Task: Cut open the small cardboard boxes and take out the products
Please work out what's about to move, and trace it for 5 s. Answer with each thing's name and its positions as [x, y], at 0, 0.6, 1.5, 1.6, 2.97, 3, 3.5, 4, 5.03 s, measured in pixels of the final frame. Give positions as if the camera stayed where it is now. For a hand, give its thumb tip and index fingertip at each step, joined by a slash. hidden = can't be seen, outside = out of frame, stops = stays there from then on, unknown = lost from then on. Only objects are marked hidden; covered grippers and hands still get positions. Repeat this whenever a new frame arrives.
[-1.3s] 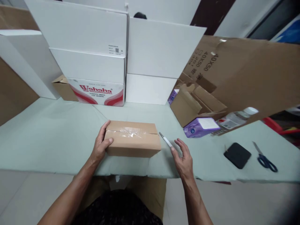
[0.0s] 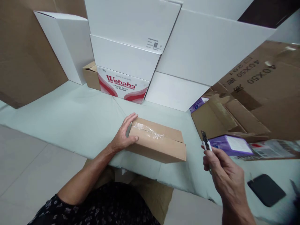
small taped cardboard box: [156, 139] [150, 138] [148, 139] [149, 139] [161, 143] [161, 143] [160, 143] [160, 144] [157, 143]
white utility knife: [207, 145] [153, 129] [152, 131] [153, 131] [164, 137] [165, 137] [187, 144] [202, 149] [192, 165]
left hand: [138, 137]/[137, 116] [138, 138]/[139, 116] [137, 138]/[140, 117] [137, 138]/[140, 118] [155, 147]/[151, 127] [155, 147]/[151, 127] [153, 147]/[151, 127] [152, 145]/[151, 127] [134, 143]/[133, 140]
right hand: [206, 150]/[202, 149] [159, 132]/[161, 136] [168, 134]/[162, 138] [168, 134]/[162, 138] [176, 140]/[175, 146] [178, 141]/[178, 147] [199, 146]/[198, 153] [209, 151]/[208, 154] [185, 162]/[187, 154]

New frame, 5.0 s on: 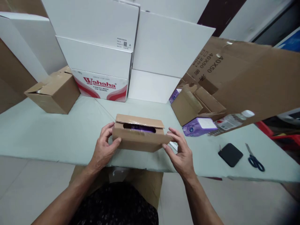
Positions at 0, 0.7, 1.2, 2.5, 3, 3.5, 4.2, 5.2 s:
purple tissue pack: [142, 129] [142, 129] [142, 129] [142, 129] [142, 129] [131, 130] [126, 128] [122, 125]
left hand: [119, 137]/[117, 134] [118, 140]/[118, 143] [124, 140]/[130, 139] [118, 134]/[108, 117] [117, 136]/[103, 118] [117, 138]/[103, 117] [120, 137]/[106, 118] [120, 137]/[106, 119]
right hand: [165, 145]/[166, 137] [163, 154]/[159, 153] [141, 143]/[142, 135] [169, 130]/[167, 124] [168, 125]/[167, 118] [147, 136]/[142, 127] [143, 129]/[144, 125] [130, 129]/[139, 125]

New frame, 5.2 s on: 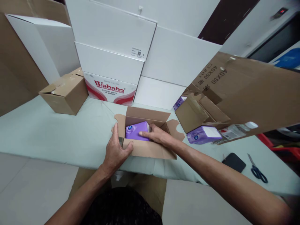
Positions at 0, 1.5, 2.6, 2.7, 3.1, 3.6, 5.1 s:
small taped cardboard box: [147, 133] [147, 132] [152, 138] stops
purple tissue pack: [138, 131] [162, 115] [192, 150] [187, 144] [201, 126] [190, 120] [182, 123]
left hand: [130, 141]/[116, 123] [125, 127]/[122, 114] [165, 177]/[146, 126] [162, 160]/[144, 119] [167, 129]/[155, 107] [154, 133]/[149, 115] [148, 136]/[144, 117]
right hand: [139, 134]/[146, 130] [166, 117]/[168, 101] [192, 141]/[179, 130] [196, 138]/[176, 128] [185, 137]/[190, 119] [184, 135]/[189, 124] [179, 139]/[185, 126]

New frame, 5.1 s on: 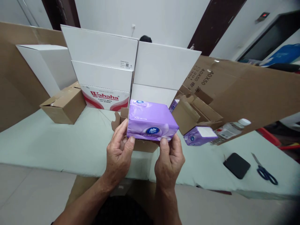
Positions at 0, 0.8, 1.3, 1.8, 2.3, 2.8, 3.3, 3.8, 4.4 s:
small taped cardboard box: [142, 141] [142, 141] [141, 130] [207, 147] [243, 174] [238, 164] [218, 140] [199, 119] [194, 114]
purple tissue pack: [151, 121] [114, 119] [98, 119] [103, 126] [141, 147] [144, 147] [148, 150] [147, 146] [149, 148]
left hand: [133, 136]/[129, 120] [97, 121]/[101, 117] [77, 121]/[81, 113] [85, 127]/[88, 122] [128, 145]/[124, 141] [133, 144]/[127, 141] [137, 146]/[132, 143] stops
right hand: [163, 139]/[168, 125] [169, 150]/[170, 141] [160, 145]/[156, 140] [234, 190]/[231, 187] [256, 202]/[254, 203] [242, 186]/[241, 183] [217, 154]/[216, 149] [200, 129]/[201, 124] [191, 123]/[194, 117]

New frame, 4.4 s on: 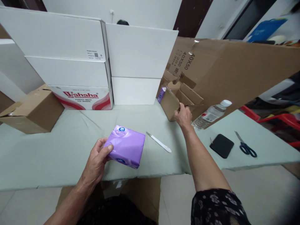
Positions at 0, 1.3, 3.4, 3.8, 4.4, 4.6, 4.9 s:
small taped cardboard box: [180, 100] [174, 96] stops
white utility knife: [159, 142] [159, 142] [159, 142] [159, 142] [159, 142] [159, 142] [155, 137]
purple tissue pack: [126, 146] [140, 139] [171, 115] stops
small taped cardboard box: [34, 111] [34, 111] [20, 106] [18, 114] [80, 133] [85, 133] [91, 134]
left hand: [113, 143]/[111, 140] [133, 146]/[124, 137] [40, 113]/outside [29, 126]/outside [91, 147]/[89, 120] [93, 144]/[92, 118] [96, 133]/[94, 116]
right hand: [176, 111]/[178, 104] [150, 141]/[147, 131] unknown

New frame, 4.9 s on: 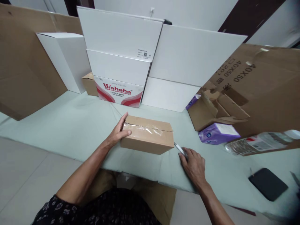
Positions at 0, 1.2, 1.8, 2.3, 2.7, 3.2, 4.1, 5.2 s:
white utility knife: [181, 149] [141, 127] [150, 129] [175, 134] [192, 143] [182, 152] hidden [183, 153]
small taped cardboard box: [147, 134] [134, 131] [138, 131] [144, 133] [148, 135] [154, 138] [147, 141] [149, 137]
left hand: [132, 131]/[127, 113] [130, 134]/[133, 116] [129, 133]/[133, 118] [128, 133]/[132, 118] [129, 130]/[127, 115] [129, 136]/[125, 131] [125, 148]/[126, 146] [128, 146]/[136, 140]
right hand: [181, 153]/[181, 149] [147, 130]/[149, 131] [163, 131]/[160, 135] [184, 135]/[184, 140] [198, 147]/[193, 143] [182, 148]/[181, 143] [171, 160]/[169, 158] [156, 130]/[157, 119]

